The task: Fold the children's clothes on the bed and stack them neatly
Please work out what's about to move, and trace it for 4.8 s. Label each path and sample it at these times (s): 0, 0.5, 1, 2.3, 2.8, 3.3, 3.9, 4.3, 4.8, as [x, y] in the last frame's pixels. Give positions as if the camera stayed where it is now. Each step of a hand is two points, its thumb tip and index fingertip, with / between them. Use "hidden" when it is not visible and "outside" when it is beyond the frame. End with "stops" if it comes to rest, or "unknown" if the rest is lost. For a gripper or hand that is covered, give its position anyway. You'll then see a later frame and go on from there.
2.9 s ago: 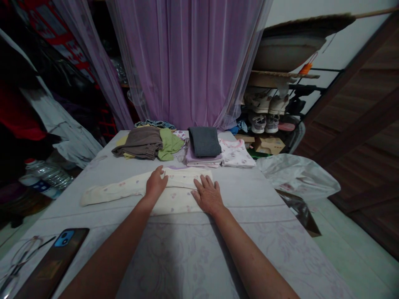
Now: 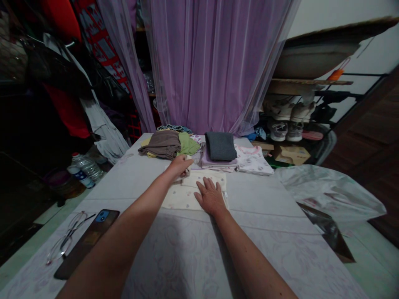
cream patterned long-sleeve child's shirt: [188, 192] [199, 195] [195, 190] [193, 191] [185, 190] [192, 188] [192, 186] [190, 184] [183, 180]
left hand: [194, 160]/[191, 162] [210, 173]/[211, 175] [186, 186]/[185, 176] [172, 171]/[173, 170] unknown
right hand: [197, 193]/[198, 183] [218, 183]/[221, 172] [217, 185]/[218, 175] [217, 183]/[217, 176] [206, 185]/[204, 184] [248, 186]/[250, 184] [252, 180]/[246, 185] [227, 155]/[221, 161] [185, 194]/[184, 182]

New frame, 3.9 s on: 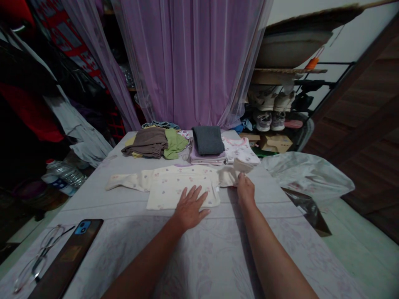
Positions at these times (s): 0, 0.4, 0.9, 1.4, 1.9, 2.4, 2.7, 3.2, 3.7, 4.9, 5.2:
cream patterned long-sleeve child's shirt: [182, 184] [178, 183] [171, 180] [176, 186] [175, 185] [171, 185] [168, 186] [168, 186] [177, 186] [176, 180] [175, 182]
left hand: [207, 208]/[207, 193] [198, 193]/[201, 187] [162, 180]/[165, 179] [159, 183]/[163, 178] [156, 181]/[159, 175] [147, 179]/[150, 174] [144, 179]/[144, 178] [149, 168]/[161, 166] [173, 183]/[172, 175] [186, 195]/[185, 185] [180, 197]/[180, 190]
right hand: [240, 172]/[235, 178] [214, 149]/[208, 156] [174, 194]/[171, 182] [202, 207]/[196, 196] [192, 182]/[191, 172] [185, 183]/[186, 174] [177, 191]/[176, 181] [166, 183]/[167, 180] [198, 183]/[199, 188] [190, 193]/[191, 183] [192, 192]/[193, 183]

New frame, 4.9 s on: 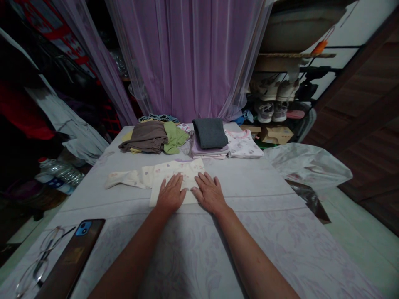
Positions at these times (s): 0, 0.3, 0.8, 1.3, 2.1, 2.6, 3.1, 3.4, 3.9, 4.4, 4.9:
cream patterned long-sleeve child's shirt: [178, 176] [177, 178] [178, 180] [176, 181] [172, 182] [175, 183] [182, 180] [185, 179] [190, 180] stops
left hand: [189, 191]/[187, 181] [183, 193]/[182, 187] [176, 192]/[178, 190] [172, 195]/[175, 194] [162, 191]/[158, 181] [162, 191]/[157, 180] [161, 189]/[157, 178] [160, 187]/[154, 177] [178, 179]/[178, 172] [178, 175]/[177, 173] [178, 183]/[177, 182]
right hand: [193, 189]/[193, 179] [195, 187]/[195, 179] [194, 189]/[193, 180] [197, 188]/[195, 180] [198, 189]/[197, 181] [204, 176]/[202, 176] [252, 180]/[250, 174] [253, 182]/[255, 174] [247, 183]/[248, 174] [246, 183]/[245, 174] [245, 183]/[243, 175]

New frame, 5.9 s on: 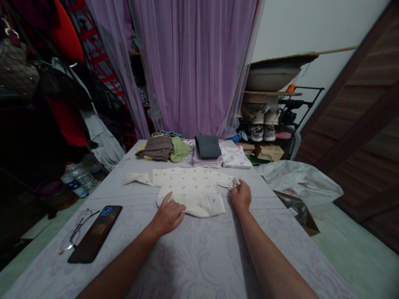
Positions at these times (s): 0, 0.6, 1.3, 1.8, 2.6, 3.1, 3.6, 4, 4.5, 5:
cream patterned long-sleeve child's shirt: [190, 189] [191, 196] [188, 200] [187, 200] [188, 196] [187, 197] [187, 203] [186, 203] [177, 202] [178, 202]
left hand: [183, 212]/[185, 211] [176, 217]/[179, 215] [153, 232]/[161, 227] [155, 232]/[159, 229] [218, 232]/[216, 221] [228, 239]/[224, 231] [178, 185]/[179, 185] [177, 181]/[169, 179] [166, 179]/[165, 178] [160, 183]/[155, 178]
right hand: [236, 188]/[238, 180] [228, 210]/[226, 196] [205, 241]/[203, 226] [209, 229]/[206, 225] [238, 187]/[246, 184] [241, 178]/[239, 183] [183, 173]/[181, 169] [208, 198]/[211, 193] [203, 222]/[198, 213] [209, 210]/[205, 206]

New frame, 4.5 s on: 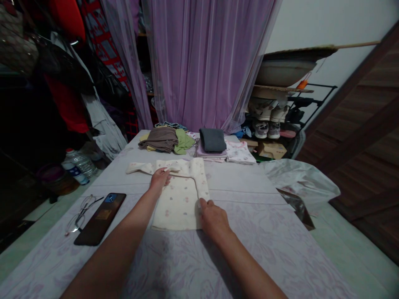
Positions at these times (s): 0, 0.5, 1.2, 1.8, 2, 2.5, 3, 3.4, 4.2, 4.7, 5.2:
left hand: [170, 170]/[168, 169] [163, 174]/[158, 168] [192, 178]/[187, 174] [196, 175]/[192, 168] [198, 179]/[193, 170] [194, 203]/[195, 189] [196, 209]/[198, 193] [196, 210]/[197, 194] [204, 220]/[205, 204] [181, 187]/[184, 182] [168, 172]/[169, 173]
right hand: [206, 213]/[201, 205] [212, 202]/[208, 198] [208, 206]/[208, 210] [203, 215]/[208, 219] [204, 211]/[207, 214] [207, 211]/[207, 214] [204, 216]/[204, 205] [201, 230]/[205, 201] [214, 209]/[209, 197] [197, 173]/[197, 166] [191, 172]/[192, 165]

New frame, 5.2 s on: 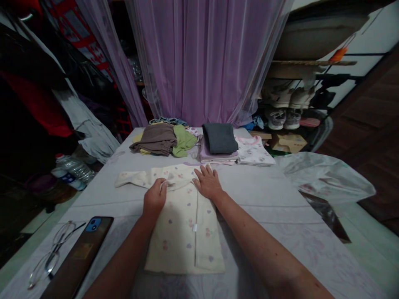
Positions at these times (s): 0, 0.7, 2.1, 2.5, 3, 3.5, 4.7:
left hand: [165, 184]/[166, 184] [197, 211]/[200, 212] [202, 182]/[201, 189] [202, 186]/[200, 184] [203, 216]/[201, 210] [203, 226]/[197, 213] [218, 271]/[219, 255]
right hand: [193, 180]/[194, 170] [205, 179]/[200, 188] [205, 177]/[200, 178] [203, 176]/[202, 172] [207, 196]/[205, 187] [209, 205]/[210, 185] [221, 204]/[219, 197]

